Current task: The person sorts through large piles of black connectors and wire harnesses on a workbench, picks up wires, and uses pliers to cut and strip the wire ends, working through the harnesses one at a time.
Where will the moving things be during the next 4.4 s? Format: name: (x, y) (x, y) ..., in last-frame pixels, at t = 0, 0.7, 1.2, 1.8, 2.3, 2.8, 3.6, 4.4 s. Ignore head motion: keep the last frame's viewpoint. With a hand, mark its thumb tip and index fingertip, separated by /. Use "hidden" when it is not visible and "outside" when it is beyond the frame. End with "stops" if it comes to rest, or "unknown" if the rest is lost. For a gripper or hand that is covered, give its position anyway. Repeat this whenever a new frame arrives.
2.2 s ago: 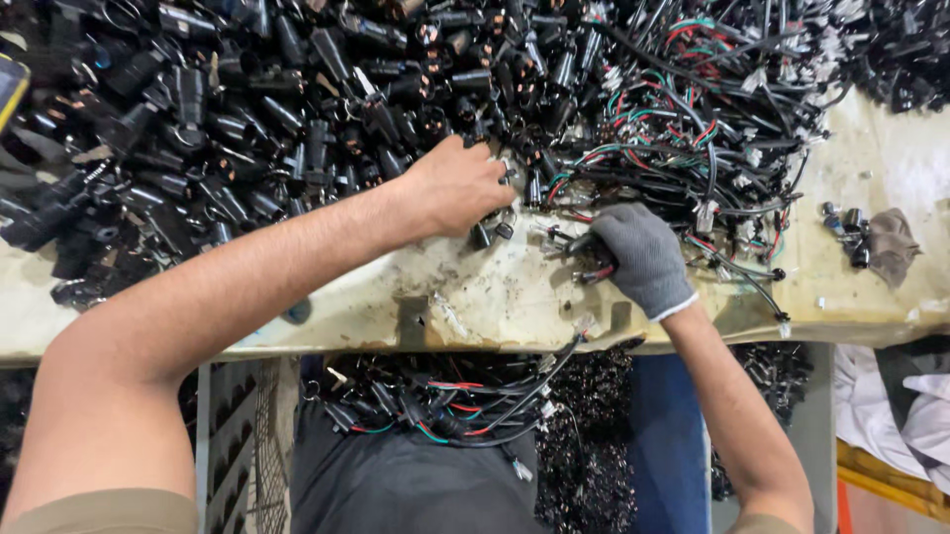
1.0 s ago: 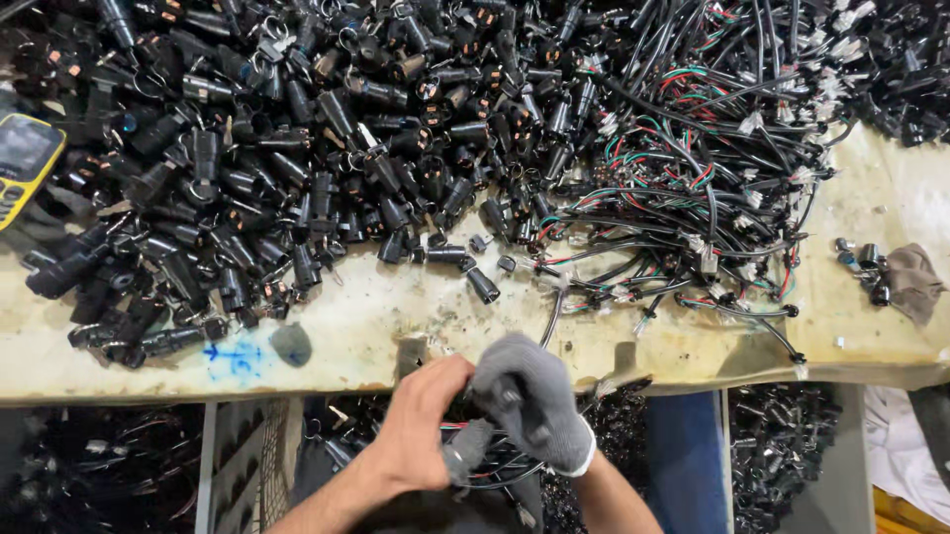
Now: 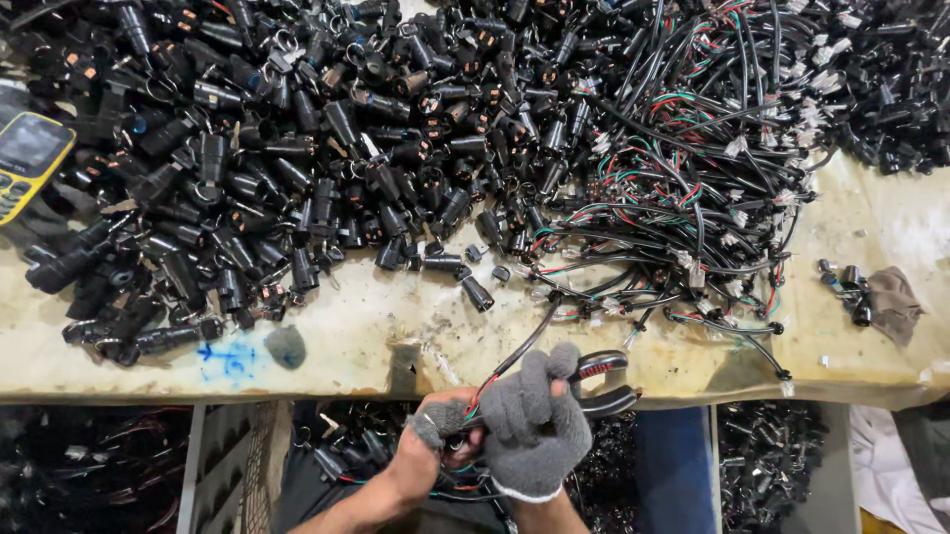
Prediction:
pliers with black and red handles: (582, 389) (598, 409) (506, 443) (565, 305) (552, 297) (555, 349) (546, 345) (742, 434)
black ignition switch: (463, 430) (441, 392) (418, 404) (423, 434) hidden hidden hidden hidden
black-sleeved wire harness: (520, 353) (467, 314) (437, 299) (496, 439) hidden hidden hidden hidden
black ignition switch: (441, 263) (441, 263) (441, 263) (441, 263) (444, 260) (446, 257) (432, 372) (445, 406)
black-sleeved wire harness: hidden hidden hidden hidden hidden (577, 291) hidden (683, 305)
left hand: (457, 407)/(485, 416) (452, 377)/(466, 365) (400, 355)/(430, 366) (441, 486)/(427, 480) (454, 282)/(483, 238) (439, 284)/(450, 257) (441, 365)/(459, 377) (461, 436)/(449, 419)
right hand: (564, 384)/(558, 384) (531, 386)/(548, 386) (446, 422)/(476, 413) (559, 294)/(562, 273) (557, 291)/(553, 268) (549, 347)/(535, 331) (534, 327)/(535, 318) (646, 326)/(659, 326)

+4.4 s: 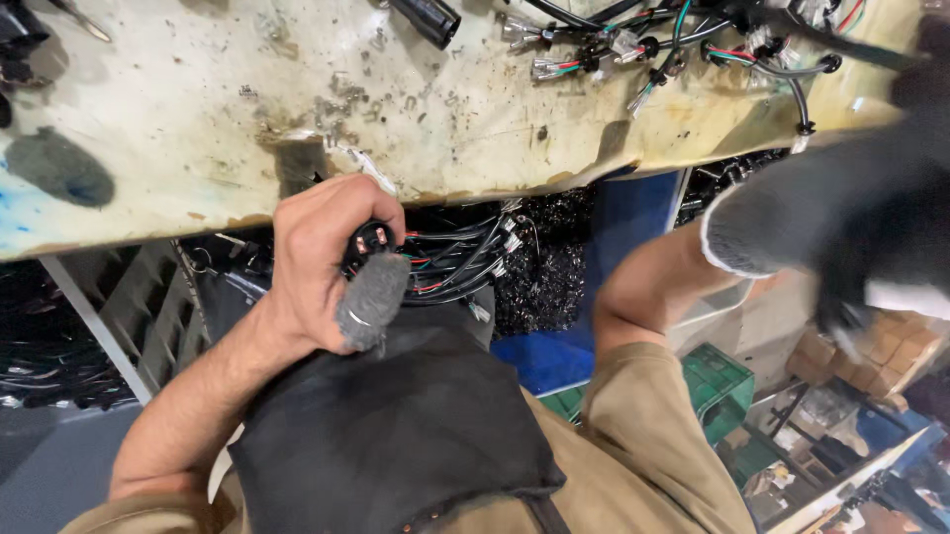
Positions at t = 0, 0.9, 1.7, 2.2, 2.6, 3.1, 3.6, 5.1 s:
pliers with black and red handles: (853, 297) (628, 242) (516, 25) outside (434, 165) (432, 342) (645, 234) outside
black ignition switch: (371, 242) (402, 287) (367, 321) (367, 321) (367, 321) hidden hidden hidden
black-sleeved wire harness: (846, 44) (490, 142) (474, 290) (474, 290) (474, 290) hidden hidden hidden
black ignition switch: (426, 16) (426, 16) (426, 16) (287, 64) (327, 249) (368, 272) (407, 276) (407, 294)
black-sleeved wire harness: hidden hidden hidden outside (609, 16) (462, 95) (461, 146) (509, 233)
left hand: (404, 263)/(384, 236) (400, 285)/(424, 288) (388, 171)/(412, 133) (338, 139)/(313, 47) (366, 238)/(350, 240) (419, 260)/(394, 224) (399, 248)/(424, 245) (300, 10)/outside
right hand: (737, 91)/(760, 89) (520, 238)/(527, 209) outside outside (425, 128)/(435, 111) (411, 286)/(402, 250) (529, 211)/(533, 197) outside

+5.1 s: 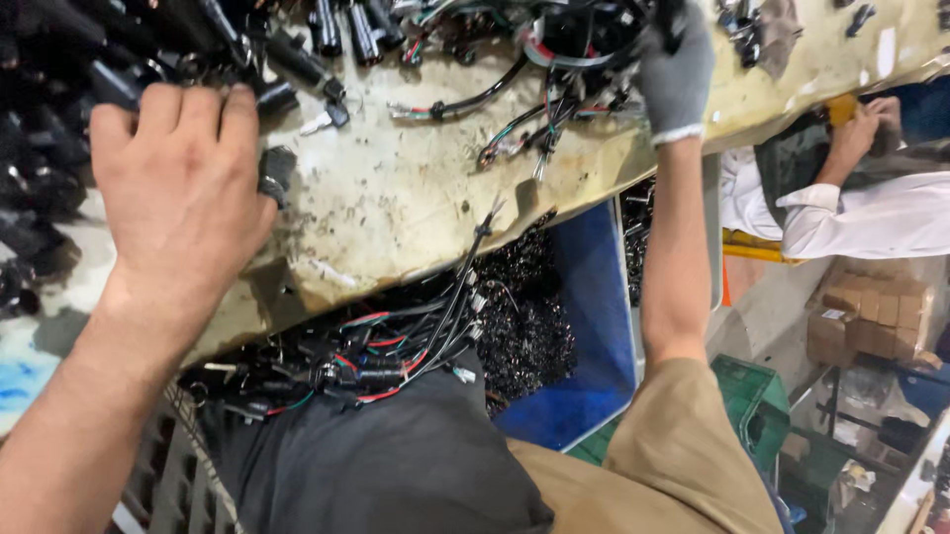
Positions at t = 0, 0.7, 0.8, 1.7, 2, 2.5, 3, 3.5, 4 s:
pliers with black and red handles: (668, 22) (557, 32) (548, 9) (484, 100) (578, 69) (457, 87) (511, 185) (379, 207) (512, 150)
black ignition switch: hidden (205, 76) (205, 73) (235, 130) (168, 376) (277, 378) (281, 370) (343, 245) (257, 148)
left hand: (242, 177)/(239, 104) (269, 128)/(254, 89) (266, 134)/(255, 91) (256, 176)/(216, 66) (103, 452)/(200, 352) (302, 372)/(301, 379) (306, 362)/(304, 358) (329, 251)/(321, 207) (245, 158)/(234, 97)
right hand: (651, 8)/outside (552, 40)/outside (555, 26)/outside (479, 120)/(472, 11) (541, 57)/outside (435, 82)/(439, 63) (451, 138)/(450, 135) (381, 194)/(374, 162) (451, 120)/(456, 117)

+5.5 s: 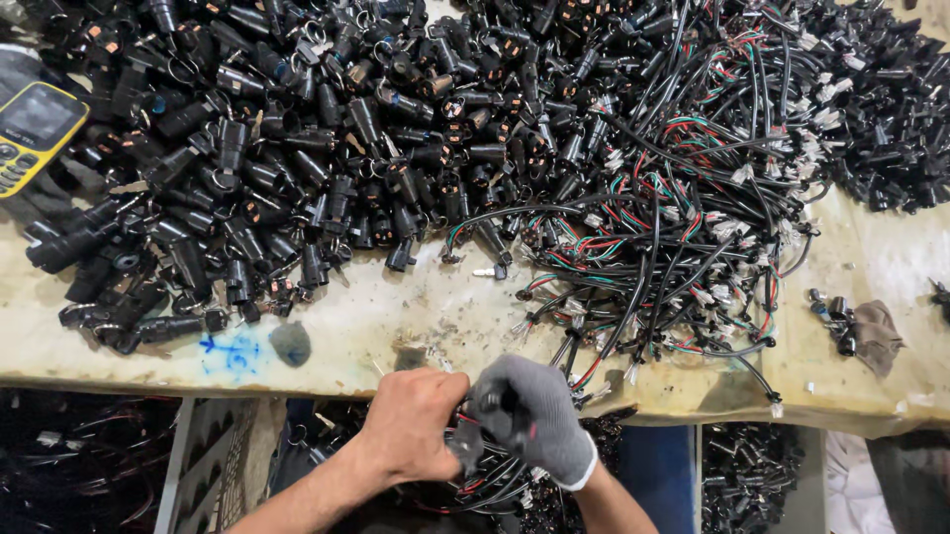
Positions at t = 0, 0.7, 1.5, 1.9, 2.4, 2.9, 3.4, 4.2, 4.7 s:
pliers with black and red handles: (509, 411) (618, 414) (583, 389) (536, 362) (453, 302) (513, 357) (616, 338) (585, 385) (683, 417)
black ignition switch: (457, 420) (464, 416) (452, 436) (430, 483) hidden hidden hidden hidden hidden
black-sleeved wire harness: (561, 353) (536, 374) (512, 374) (509, 429) (503, 435) (503, 435) (503, 435) hidden hidden
black ignition switch: (399, 255) (399, 255) (399, 255) (399, 255) (396, 255) (397, 360) (414, 424) (451, 454) (480, 501)
black-sleeved wire harness: (527, 209) (527, 209) (527, 209) (527, 209) (523, 204) (545, 270) (561, 299) (502, 346) (498, 383)
left hand: (461, 436)/(450, 406) (478, 419)/(466, 435) (466, 426)/(468, 428) (398, 478)/(453, 446) (397, 285)/(396, 250) (379, 354)/(398, 374) (417, 422)/(429, 416) (450, 448)/(482, 451) (465, 510)/(445, 495)
right hand: (483, 401)/(492, 390) (601, 411)/(603, 411) (554, 389)/(549, 385) (534, 342)/(532, 322) (458, 285)/(446, 266) (519, 361)/(499, 341) (522, 326)/(516, 319) (567, 404)/(566, 398) (620, 370)/(618, 365)

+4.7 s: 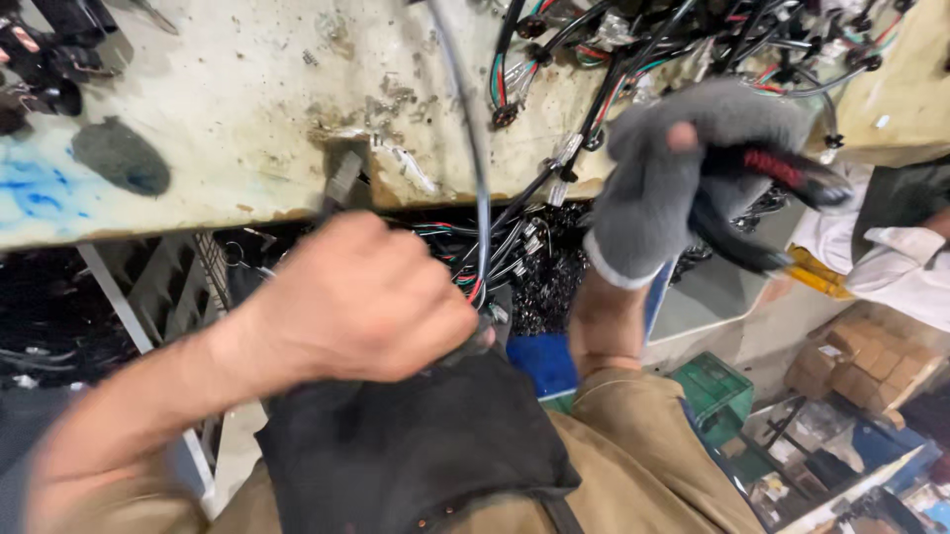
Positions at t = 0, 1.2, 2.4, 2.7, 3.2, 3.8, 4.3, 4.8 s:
pliers with black and red handles: (750, 200) (602, 79) (677, 228) (562, 178) (754, 125) (698, 104) (586, 91) (509, 82)
black-sleeved wire harness: (475, 156) (464, 284) hidden hidden hidden hidden hidden hidden
black ignition switch: hidden (311, 285) (429, 300) (424, 325) (420, 344) (368, 337) hidden hidden
black-sleeved wire harness: hidden outside (513, 134) (459, 83) (505, 270) (504, 258) hidden hidden
black ignition switch: hidden outside outside outside outside outside (405, 160) (374, 188)
left hand: (443, 316)/(416, 304) (384, 184)/(402, 205) (412, 219)/(455, 246) (411, 233)/(426, 277) (389, 362)/(452, 310) outside (447, 195)/(399, 130) (375, 186)/(409, 200)
right hand: (669, 128)/(666, 118) (513, 125)/(500, 124) (636, 244)/(622, 236) (505, 214)/(501, 217) (713, 48)/(739, 31) (623, 77)/(635, 64) (484, 143)/(458, 115) (523, 89)/(489, 64)

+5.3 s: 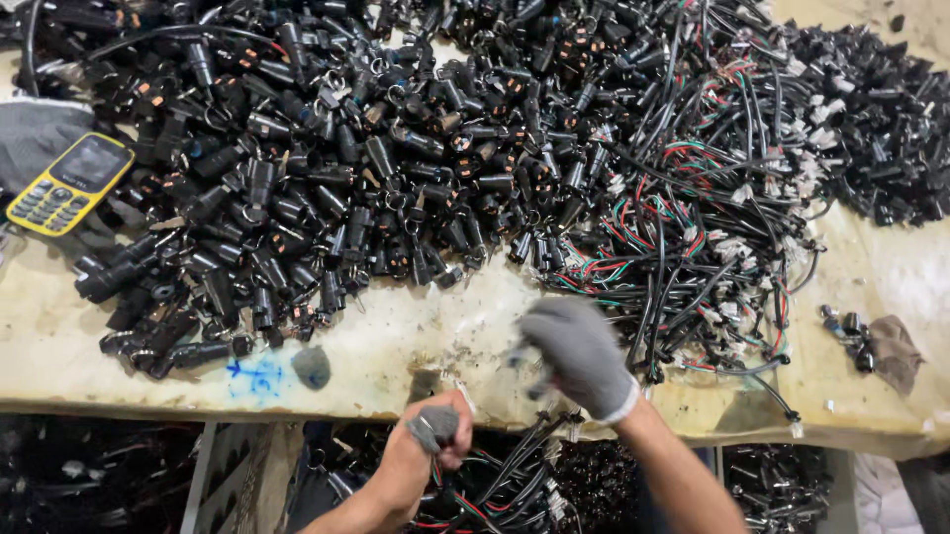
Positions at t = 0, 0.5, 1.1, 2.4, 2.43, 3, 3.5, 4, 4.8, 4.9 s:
pliers with black and red handles: (531, 371) (552, 445) (678, 488) (499, 447) (497, 469) (640, 404) (640, 304) (552, 402) (528, 398) (525, 398)
black ignition switch: (441, 438) (460, 428) (455, 430) (448, 414) (445, 422) outside outside outside hidden hidden
black-sleeved wire harness: (555, 343) (554, 350) (518, 372) (443, 306) (446, 307) outside (514, 440) outside hidden hidden
black-sleeved wire harness: hidden hidden hidden hidden hidden (578, 338) (578, 338) (539, 335) (541, 323) (537, 323)
left hand: (461, 413)/(467, 427) (472, 437)/(463, 420) (468, 423)/(478, 437) (397, 368)/(431, 357) (395, 368)/(433, 355) outside/(484, 521) (458, 531)/(499, 455) outside (427, 273)/(443, 262) (428, 272)/(440, 261)
right hand: (518, 372)/(523, 331) (496, 427)/(511, 422) (606, 469)/(606, 468) (498, 428)/(515, 423) (486, 430)/(502, 426) (633, 379)/(632, 369) (604, 295)/(607, 291) (557, 383)/(550, 374) (551, 381)/(534, 371) (544, 388)/(529, 380)

